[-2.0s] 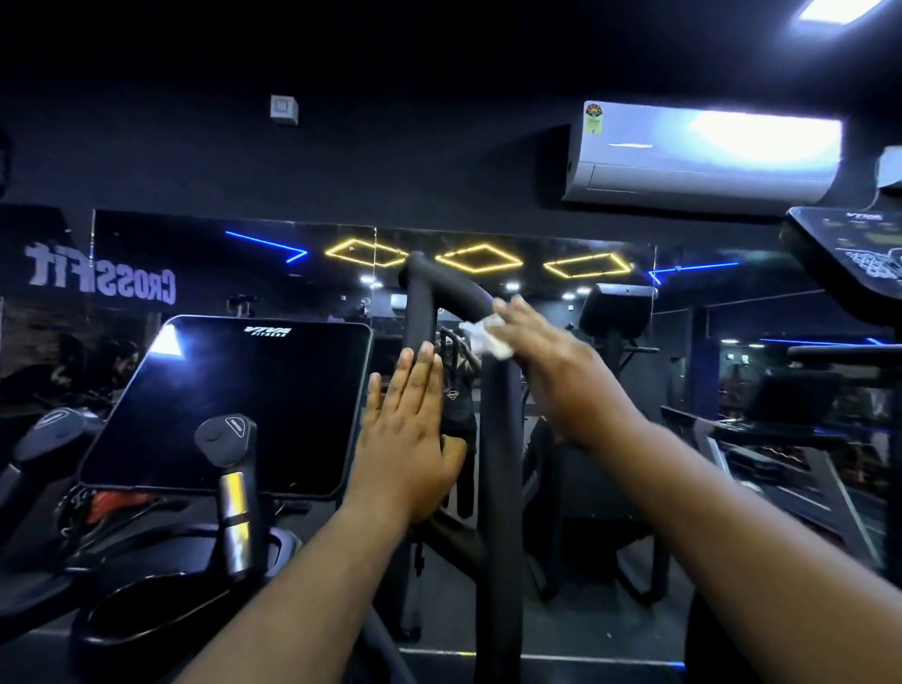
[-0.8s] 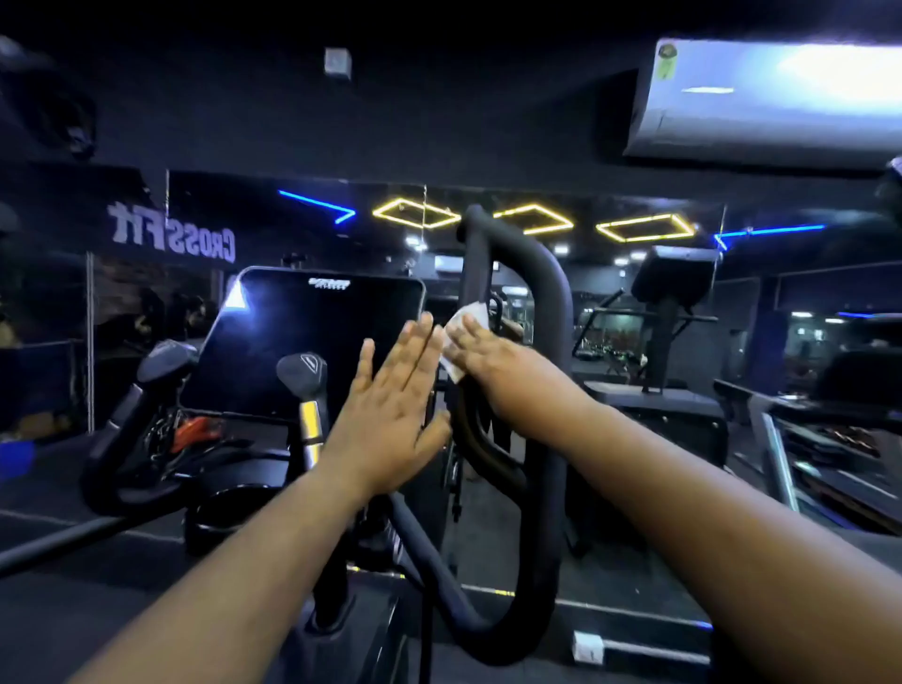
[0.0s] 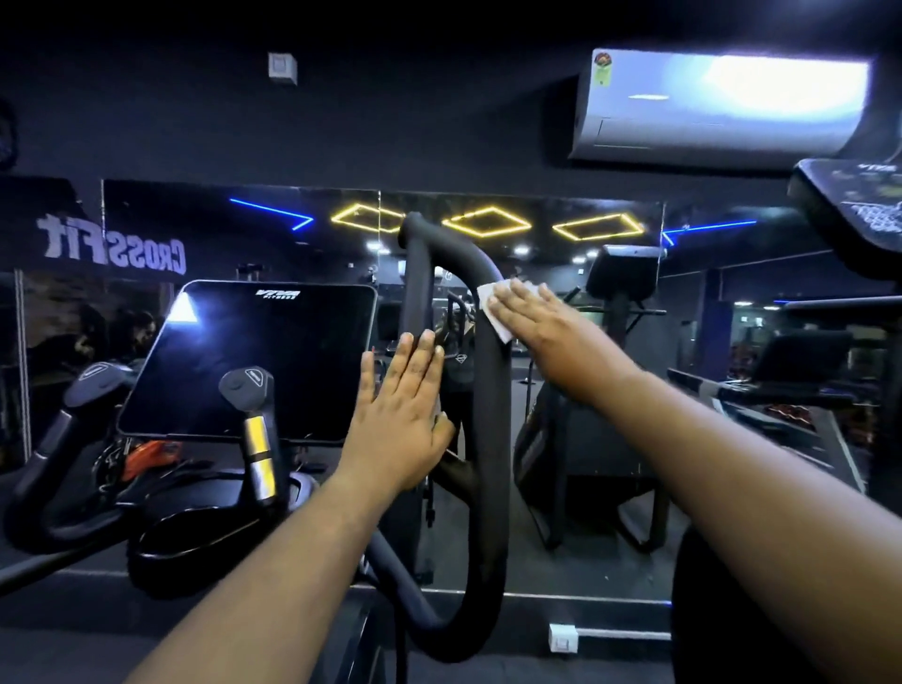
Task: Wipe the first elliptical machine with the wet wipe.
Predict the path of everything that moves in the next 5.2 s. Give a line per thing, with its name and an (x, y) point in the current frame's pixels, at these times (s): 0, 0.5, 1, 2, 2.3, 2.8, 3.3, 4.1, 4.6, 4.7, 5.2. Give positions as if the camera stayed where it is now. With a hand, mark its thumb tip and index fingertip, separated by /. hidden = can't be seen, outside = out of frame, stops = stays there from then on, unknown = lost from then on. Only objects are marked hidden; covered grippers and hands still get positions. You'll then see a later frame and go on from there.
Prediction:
white wet wipe: (499, 306) (490, 402) (484, 518) (518, 342) (495, 339) (494, 291) (479, 418) (478, 548) (535, 607) (531, 597) (631, 616)
left hand: (446, 408)/(435, 342) (445, 410)/(437, 346) (452, 451)/(440, 394) (465, 472)/(456, 401) (464, 472)/(453, 395) (468, 478)/(456, 399) (461, 480)/(425, 392) (440, 530)/(441, 457) (525, 624)/(505, 521) (560, 627)/(530, 541) (607, 605)/(605, 608)
right hand: (542, 332)/(495, 292) (522, 403)/(491, 369) (496, 562)/(464, 525) (526, 379)/(514, 334) (503, 376)/(490, 337) (511, 329)/(493, 287) (491, 466)/(470, 423) (493, 599)/(472, 549) (545, 586)/(527, 564) (549, 580)/(539, 573) (634, 582)/(630, 589)

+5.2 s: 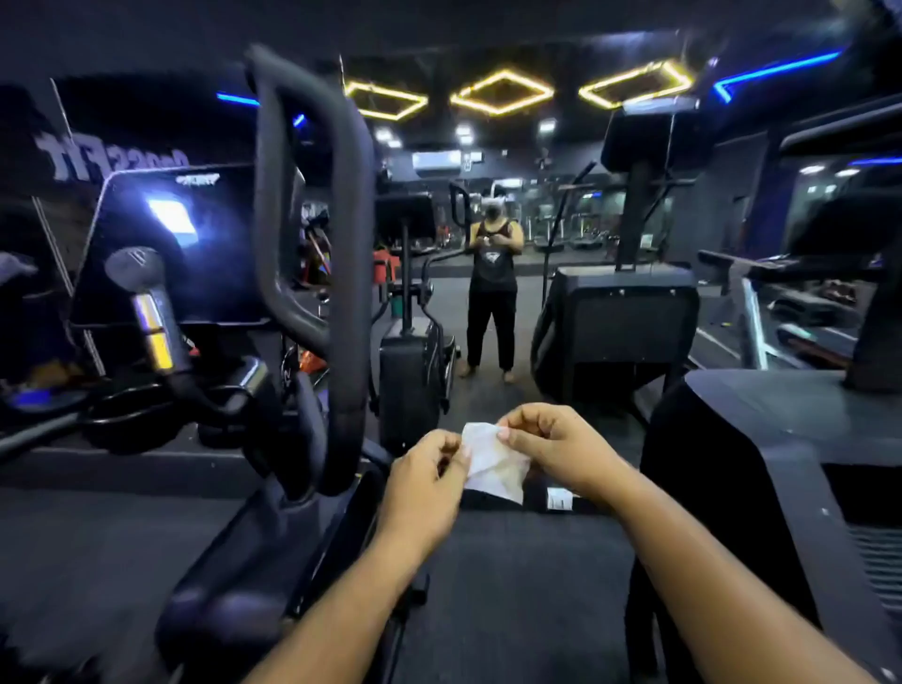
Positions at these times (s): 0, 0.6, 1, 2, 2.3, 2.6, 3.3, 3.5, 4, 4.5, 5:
white wet wipe: (492, 460) (474, 406) (437, 388) (341, 377) (335, 363) (362, 282) (274, 191) (283, 311) (301, 89) (354, 258) (320, 197)
left hand: (466, 450)/(469, 454) (472, 408)/(468, 402) (431, 387)/(428, 383) (336, 371)/(333, 379) (336, 361)/(334, 347) (384, 277)/(380, 260) (339, 242)/(339, 174) (340, 275)/(345, 204) (362, 286)/(360, 210) (375, 356)/(389, 229) (362, 366)/(369, 243)
right hand: (501, 431)/(499, 438) (486, 403)/(482, 398) (451, 373)/(448, 380) (341, 367)/(330, 367) (326, 360)/(319, 360) (345, 278)/(340, 272) (277, 243)/(284, 188) (292, 345)/(295, 328) (298, 128)/(307, 83) (363, 302)/(371, 289) (303, 230)/(318, 193)

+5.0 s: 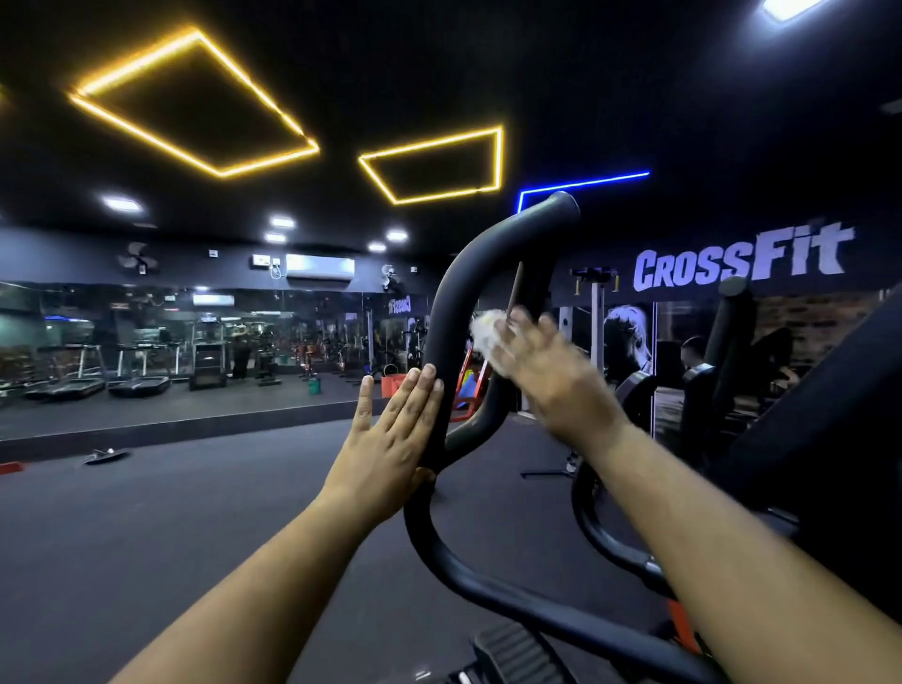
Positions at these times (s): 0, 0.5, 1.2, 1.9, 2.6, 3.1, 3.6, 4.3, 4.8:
white wet wipe: (490, 334) (476, 423) (461, 439) (438, 313) (397, 548) (343, 651) (384, 574) (495, 523) (528, 514)
left hand: (422, 474)/(427, 378) (418, 479)/(424, 387) (399, 491)/(415, 422) (408, 494)/(417, 421) (383, 574)/(379, 531) (334, 636)/(325, 651) (381, 571)/(380, 570) (491, 516)/(485, 522) (527, 505)/(539, 507)
right hand: (533, 366)/(499, 330) (485, 461)/(461, 425) (457, 477)/(449, 440) (465, 360)/(430, 325) (409, 579)/(396, 539) (363, 646)/(366, 635) (376, 592)/(396, 568) (503, 526)/(527, 514) (532, 514)/(534, 512)

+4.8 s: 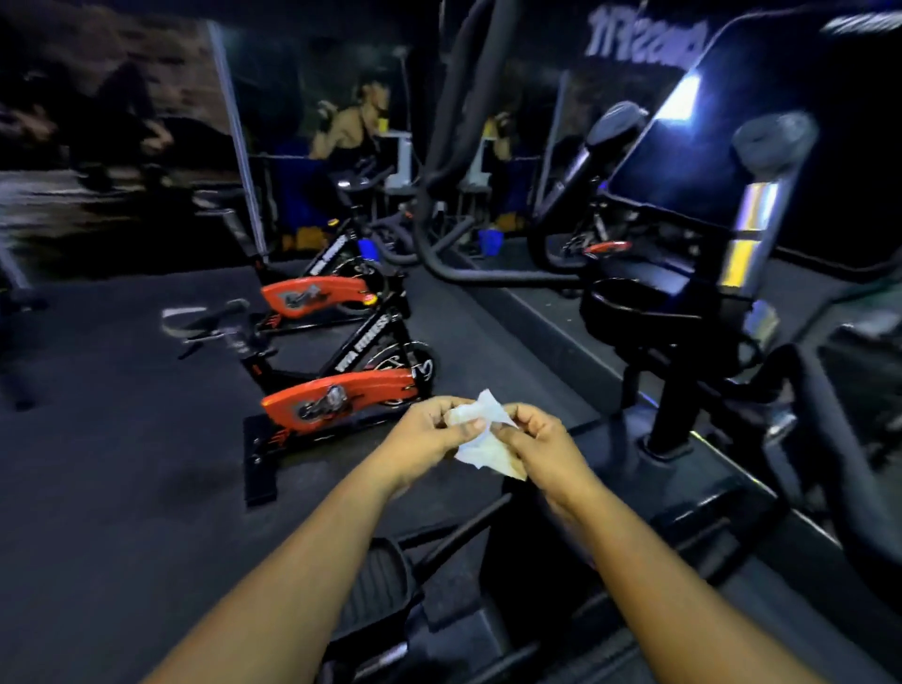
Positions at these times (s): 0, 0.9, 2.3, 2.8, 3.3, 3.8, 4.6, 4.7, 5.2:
white wet wipe: (486, 434) (758, 203) (720, 256) (782, 200) (768, 159) (849, 121) (658, 173) (662, 159) (701, 102)
left hand: (481, 425)/(481, 412) (697, 288)/(695, 252) (691, 305)/(691, 269) (689, 306)/(691, 270) (691, 304)/(691, 264) (692, 305)/(689, 264) (676, 267)/(650, 233) stops
right hand: (493, 428)/(486, 423) (786, 234)/(787, 176) (657, 301)/(760, 246) (667, 243)/(803, 197) (704, 229)/(784, 143) (847, 163)/(880, 118) (627, 212)/(629, 188) (626, 205)/(635, 173) (659, 150)/(671, 114)

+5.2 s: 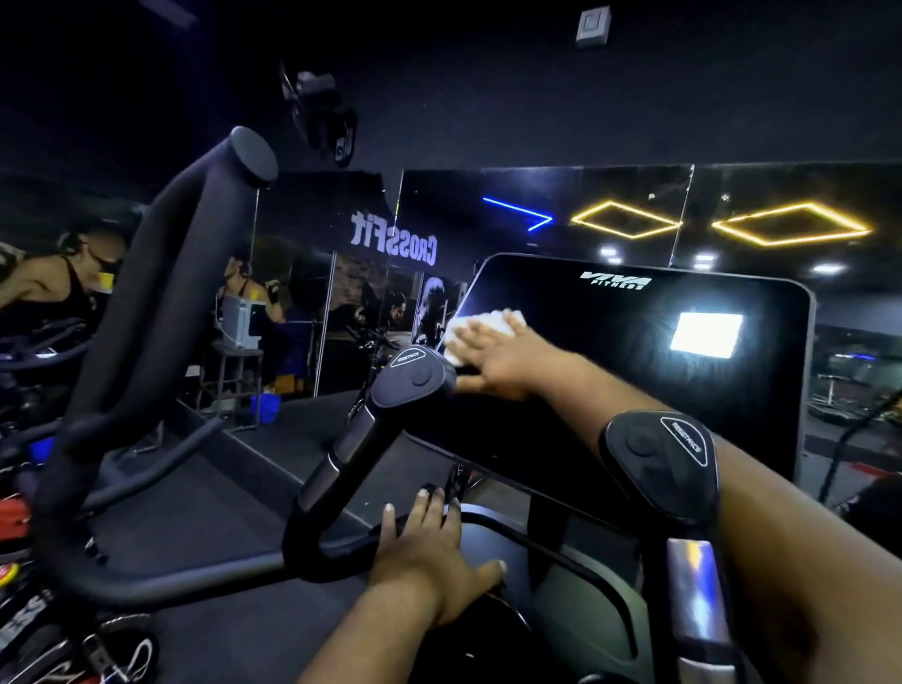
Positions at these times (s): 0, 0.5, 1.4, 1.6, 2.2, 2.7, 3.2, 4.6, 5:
white wet wipe: (479, 333) (462, 373) (445, 420) (484, 341) (512, 372) (554, 325) (571, 374) (698, 493) (722, 329)
right hand: (447, 385)/(448, 339) (428, 425)/(419, 387) (418, 483)/(417, 415) (453, 395)/(458, 338) (469, 434)/(483, 366) (522, 379)/(526, 323) (521, 435)/(542, 363) (601, 546)/(611, 474) (648, 380)/(701, 319)

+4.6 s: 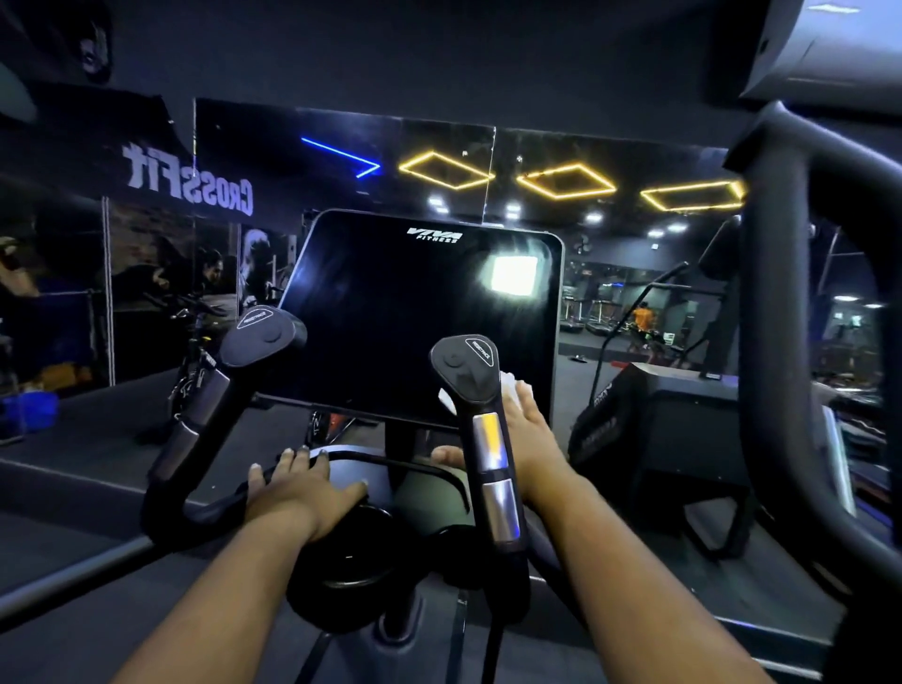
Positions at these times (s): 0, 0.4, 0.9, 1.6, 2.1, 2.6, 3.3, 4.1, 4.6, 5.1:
white wet wipe: (496, 391) (509, 273) (533, 300) (460, 510) (406, 466) (318, 464) (369, 496) (393, 511) (436, 473) (445, 493)
left hand: (359, 475)/(322, 446) (358, 474)/(322, 440) (360, 471)/(322, 440) (392, 511)/(350, 472) (388, 523)/(349, 470) (360, 511)/(275, 474) (357, 510)/(302, 472) (359, 510)/(307, 470) stops
right hand: (436, 442)/(441, 391) (463, 317)/(497, 266) (482, 328)/(525, 290) (476, 524)/(460, 503) (390, 496)/(394, 469) (330, 484)/(320, 455) (378, 524)/(355, 496) (403, 534)/(385, 522) (425, 525)/(432, 502) (431, 575)/(448, 515)

